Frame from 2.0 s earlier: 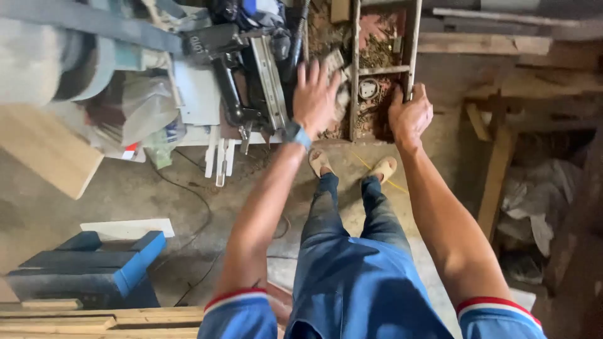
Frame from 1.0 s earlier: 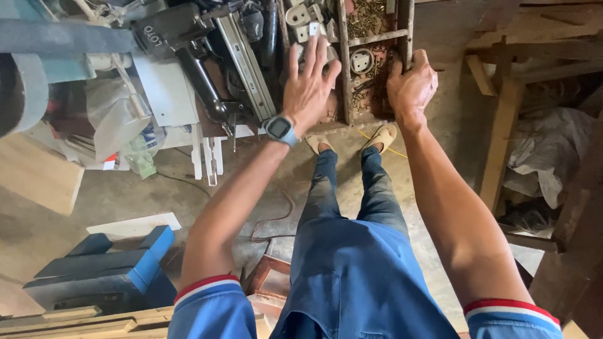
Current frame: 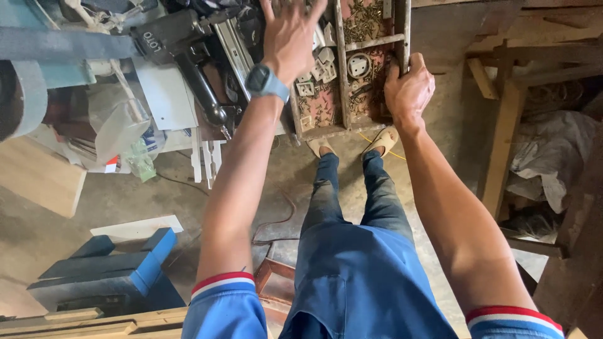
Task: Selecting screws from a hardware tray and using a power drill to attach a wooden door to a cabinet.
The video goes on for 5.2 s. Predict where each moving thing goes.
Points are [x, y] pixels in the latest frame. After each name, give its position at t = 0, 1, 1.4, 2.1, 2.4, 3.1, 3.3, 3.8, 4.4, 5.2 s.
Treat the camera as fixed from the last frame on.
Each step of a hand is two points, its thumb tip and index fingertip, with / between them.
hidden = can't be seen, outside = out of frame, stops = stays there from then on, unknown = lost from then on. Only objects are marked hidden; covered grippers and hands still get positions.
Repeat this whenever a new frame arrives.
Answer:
left hand: [293, 54]/outside [320, 78]/[315, 63] outside outside outside outside outside outside outside outside
right hand: [397, 62]/[403, 67] [395, 70]/[402, 72] [399, 68]/[406, 67] [396, 71]/[403, 69] [398, 69]/[404, 69] [393, 74]/[402, 74] [394, 74]/[401, 74] [393, 75]/[400, 75] [397, 71]/[402, 69] [392, 72]/[399, 72]

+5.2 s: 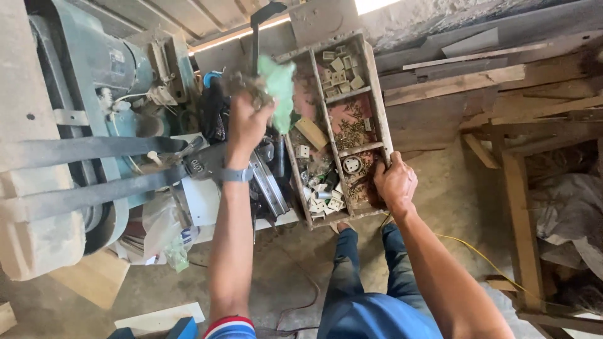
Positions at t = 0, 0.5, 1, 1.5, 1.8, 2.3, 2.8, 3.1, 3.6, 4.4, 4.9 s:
green plastic bag: [278, 89] [304, 111] [299, 75] [294, 84] stops
metal cabinet hinge: [250, 88] [308, 127] [319, 84] [356, 83] [356, 88] [367, 172] [330, 193] [345, 255] [380, 175] [378, 175] [382, 181]
left hand: [278, 102]/[276, 92] [320, 136]/[309, 138] [316, 85]/[318, 84] [347, 85]/[357, 67] [340, 88]/[340, 86] [348, 179]/[355, 177] [341, 191]/[346, 179] [359, 248]/[361, 243] [377, 187]/[373, 187] [369, 184]/[368, 183] [377, 194]/[374, 190]
right hand: [381, 165]/[388, 164] [380, 167]/[388, 165] [385, 165]/[389, 163] [386, 166]/[390, 163] [387, 164]/[391, 161] [379, 165]/[387, 165] [438, 177]/[416, 179] [435, 230]/[430, 216] [427, 283]/[426, 273] [458, 310]/[458, 304] [458, 313]/[460, 308]

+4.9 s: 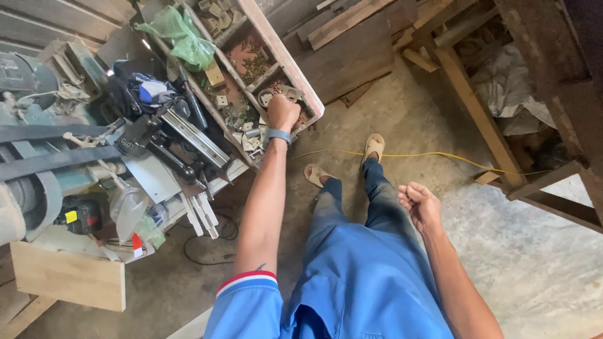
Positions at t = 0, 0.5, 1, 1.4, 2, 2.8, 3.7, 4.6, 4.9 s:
metal cabinet hinge: [291, 93] [272, 113] [368, 206] [566, 325] outside outside outside outside outside
small silver screw: hidden [295, 117] [395, 191] outside hidden hidden hidden hidden hidden
left hand: [294, 108]/[293, 107] [295, 121]/[295, 114] [393, 189]/[396, 185] [600, 321]/[602, 315] outside outside outside outside outside
right hand: [408, 188]/[410, 185] [406, 188]/[408, 185] [428, 206]/[434, 198] [595, 298]/[592, 290] outside outside outside outside outside

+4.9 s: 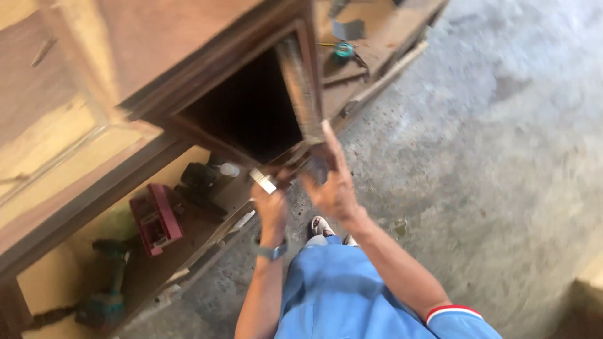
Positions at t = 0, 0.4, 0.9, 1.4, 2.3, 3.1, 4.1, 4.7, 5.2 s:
metal cabinet hinge: [264, 182] [292, 142] [313, 128] [323, 118] [295, 146] [226, 168] [247, 167] [263, 161] [267, 162]
small silver screw: hidden hidden [336, 128] [347, 116] hidden [251, 144] [266, 138] hidden hidden
wooden cabinet door: [303, 99] [352, 95] [353, 86] [353, 88] [327, 91] [256, 118] [263, 114] [283, 98] [289, 86]
black door handle: hidden hidden hidden hidden hidden hidden [366, 100] [326, 155] [317, 157]
left hand: [286, 179]/[282, 172] [314, 134]/[311, 131] [333, 127]/[338, 134] [339, 116]/[342, 125] [317, 129]/[315, 123] [257, 148]/[244, 145] [276, 144]/[256, 134] [297, 154]/[274, 143] [297, 155]/[274, 142]
right hand: [301, 172]/[327, 128] [334, 155]/[342, 136] [325, 147]/[335, 124] [332, 147]/[339, 132] [309, 172]/[311, 158] [335, 117]/[330, 118] [373, 116]/[362, 104] [333, 173]/[319, 153] [321, 175]/[311, 154]

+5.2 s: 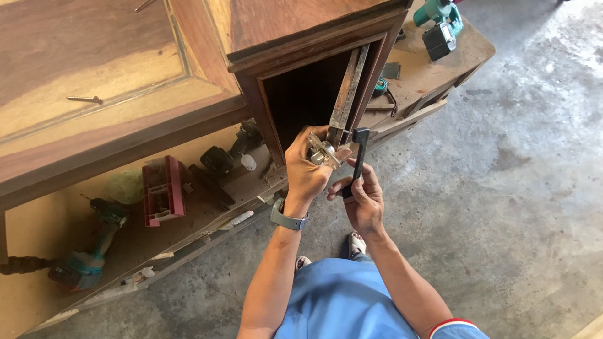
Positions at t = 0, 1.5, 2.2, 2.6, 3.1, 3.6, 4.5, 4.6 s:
metal cabinet hinge: [322, 151] [319, 147] [361, 112] [363, 111] [310, 178] [207, 207] hidden hidden
wooden cabinet door: [347, 96] [365, 108] [373, 108] [376, 111] [364, 109] [362, 134] [376, 114] [378, 116]
black door handle: [357, 163] [378, 149] hidden hidden hidden hidden hidden hidden
left hand: [351, 152]/[335, 134] [359, 146]/[358, 130] [378, 132]/[373, 126] [389, 136]/[382, 128] [327, 185]/[323, 184] [213, 213]/[207, 207] [257, 147]/[247, 136] [243, 153]/[233, 143]
right hand: [357, 180]/[352, 159] [370, 156]/[387, 132] [362, 154]/[390, 128] [366, 156]/[391, 125] [374, 158]/[393, 137] [379, 152]/[396, 139] [358, 153]/[372, 141] [359, 152]/[372, 149]

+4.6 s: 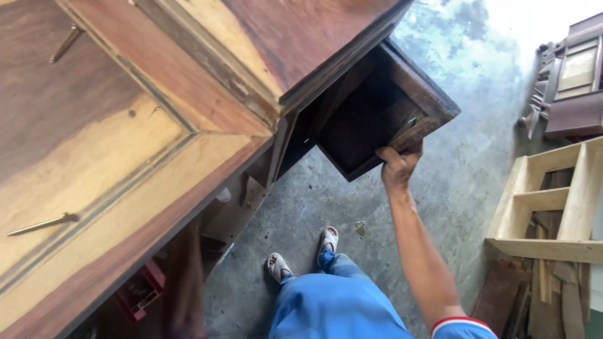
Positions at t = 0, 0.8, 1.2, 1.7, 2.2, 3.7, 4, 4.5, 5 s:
wooden cabinet door: [384, 110] [379, 106] [380, 108] [382, 112] [380, 112] [375, 117] [370, 117] [372, 116] [364, 114]
worn dark cordless drill: hidden [261, 307] [297, 221] [323, 194] [324, 194] [320, 193] [321, 194] [318, 193] [325, 190]
left hand: [221, 189]/[203, 182] [229, 328]/[251, 299] [338, 226]/[319, 208] [354, 199]/[341, 181] [351, 198]/[341, 184] [349, 199]/[346, 189] [346, 194]/[345, 186] [344, 194]/[347, 186] [354, 196]/[354, 188]
right hand: [374, 150]/[390, 143] [374, 148]/[385, 148] [378, 146]/[387, 140] [374, 149]/[386, 138] [372, 152]/[386, 135] [372, 151]/[388, 146] [369, 152]/[382, 144] [368, 155]/[381, 149] [366, 155]/[381, 151]

